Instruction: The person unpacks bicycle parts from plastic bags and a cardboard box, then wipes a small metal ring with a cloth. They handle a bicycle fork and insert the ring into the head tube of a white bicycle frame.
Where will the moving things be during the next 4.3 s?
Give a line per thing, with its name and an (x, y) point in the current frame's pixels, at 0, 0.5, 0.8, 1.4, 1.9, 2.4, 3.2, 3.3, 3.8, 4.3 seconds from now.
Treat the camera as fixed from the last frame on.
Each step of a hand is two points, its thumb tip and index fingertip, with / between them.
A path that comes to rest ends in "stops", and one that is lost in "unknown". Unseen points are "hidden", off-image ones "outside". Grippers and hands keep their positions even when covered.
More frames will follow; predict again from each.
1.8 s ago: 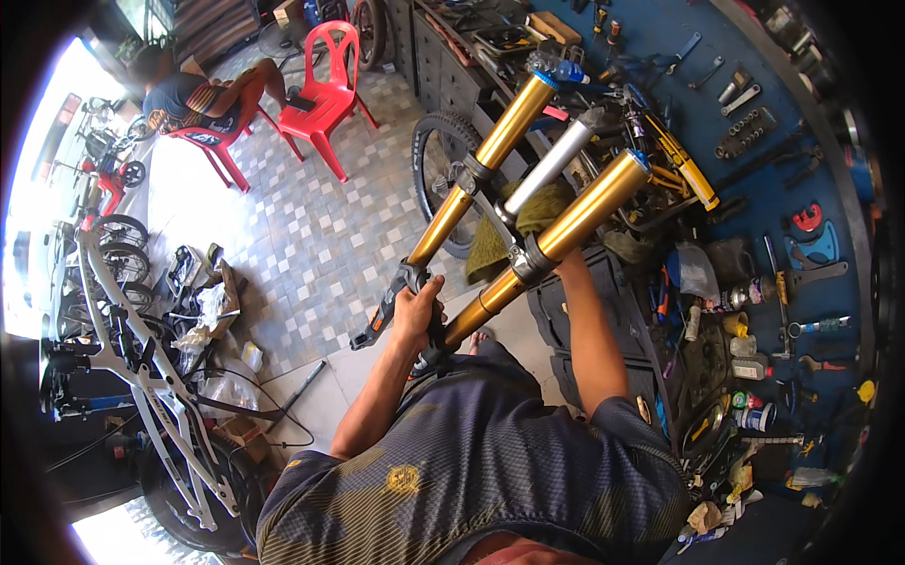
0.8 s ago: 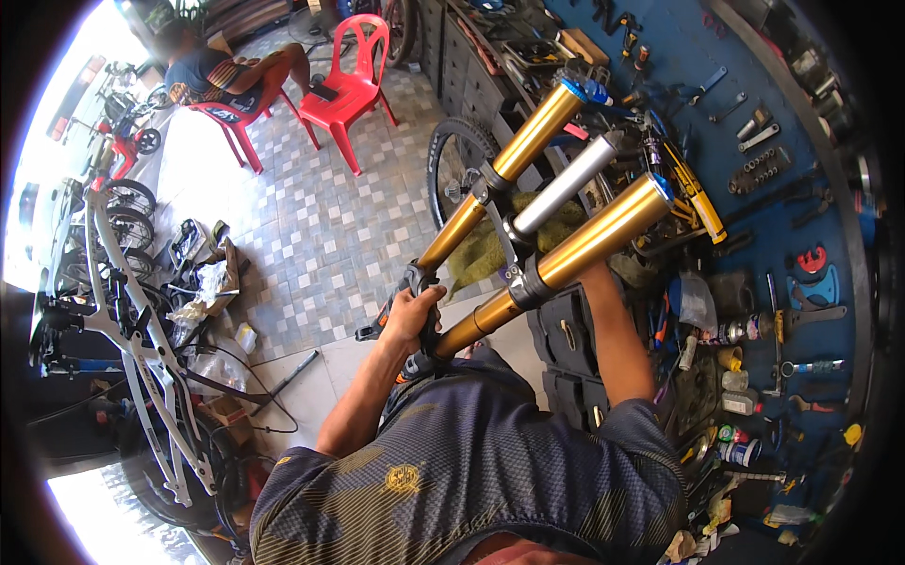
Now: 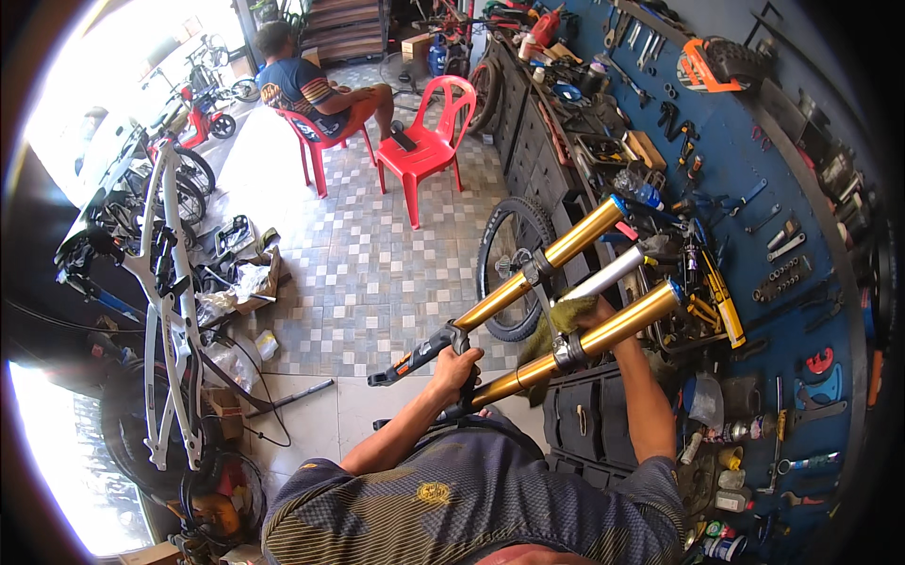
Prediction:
gold and black bicycle suspension fork: (518, 328) (489, 316) (468, 309) (457, 320) (475, 348) (465, 426) (426, 535) stops
olive green cloth: (563, 322) (496, 288) (442, 285) (554, 227) (643, 386) outside outside outside outside outside
left hand: (480, 350)/(471, 358) (452, 340)/(443, 349) (436, 337)/(428, 347) (428, 344)/(417, 352) (428, 354)/(418, 355) (442, 388)/(441, 383) (441, 516)/(454, 512) (441, 521)/(455, 518) (436, 520)/(450, 518) (428, 524)/(442, 522)
right hand: (567, 319)/(561, 303) (518, 276)/(521, 270) (508, 257)/(514, 248) (635, 211)/(649, 202) (666, 390)/(671, 384) outside outside outside outside (420, 557)/outside

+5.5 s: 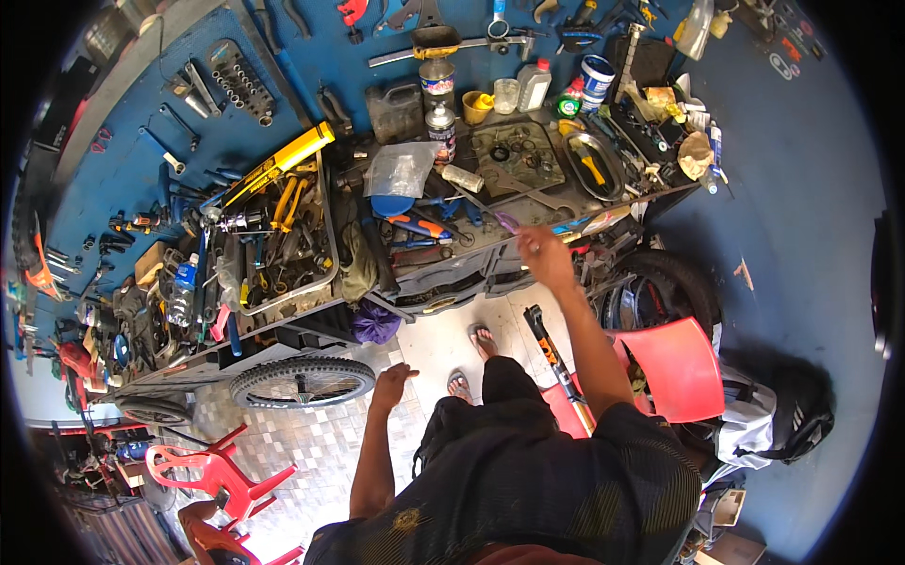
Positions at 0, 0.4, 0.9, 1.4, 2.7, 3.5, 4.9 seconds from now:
small metal ring: hidden hidden (519, 186) (493, 210) (441, 252) (297, 491) outside
left hand: (410, 367)/(410, 363) (450, 302)/(446, 293) (494, 211)/(490, 205) (485, 206)/(483, 207) (437, 251)/(438, 255) (297, 499)/(301, 492) outside
right hand: (522, 244)/(521, 236) (547, 177)/(550, 174) (528, 184)/(526, 184) (567, 104)/(569, 87) (608, 93)/(615, 72) (302, 475)/(249, 458) outside

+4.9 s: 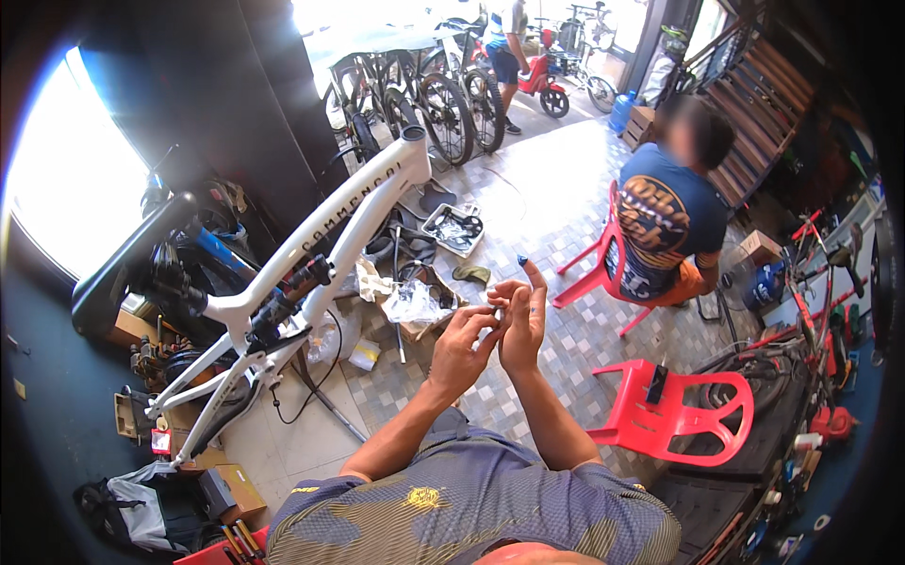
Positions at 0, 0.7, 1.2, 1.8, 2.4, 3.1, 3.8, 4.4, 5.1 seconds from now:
small metal ring: (498, 309) hidden hidden hidden hidden hidden hidden hidden (421, 129)
left hand: (496, 334)/(496, 322) (390, 171)/(386, 158) (375, 164)/(372, 159) (370, 167)/(367, 162) (372, 167)/(369, 163) stops
right hand: (522, 294)/(527, 267) (432, 161)/(426, 139) (425, 158)/(416, 147) (436, 141)/(423, 126) (435, 130)/(411, 141) (446, 139)/(428, 140) (441, 159)/(416, 151) (448, 159)/(429, 151) (427, 125)/(414, 99)

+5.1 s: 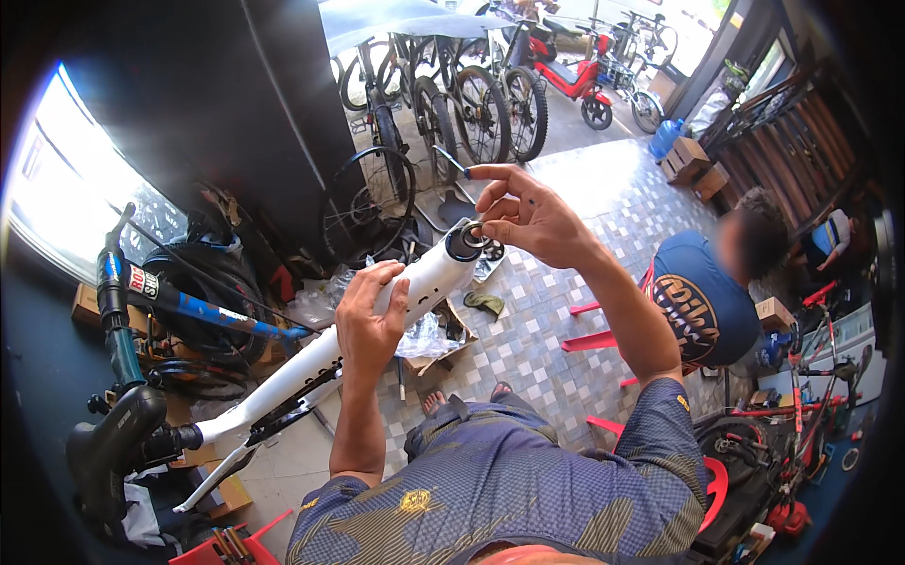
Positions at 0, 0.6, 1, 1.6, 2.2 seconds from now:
small metal ring: (475, 236) (467, 237) (459, 248) stops
right hand: (485, 232)/(471, 177) (477, 234)/(467, 178) (474, 261)/(452, 204) (472, 256)/(457, 196) (479, 248)/(465, 187)

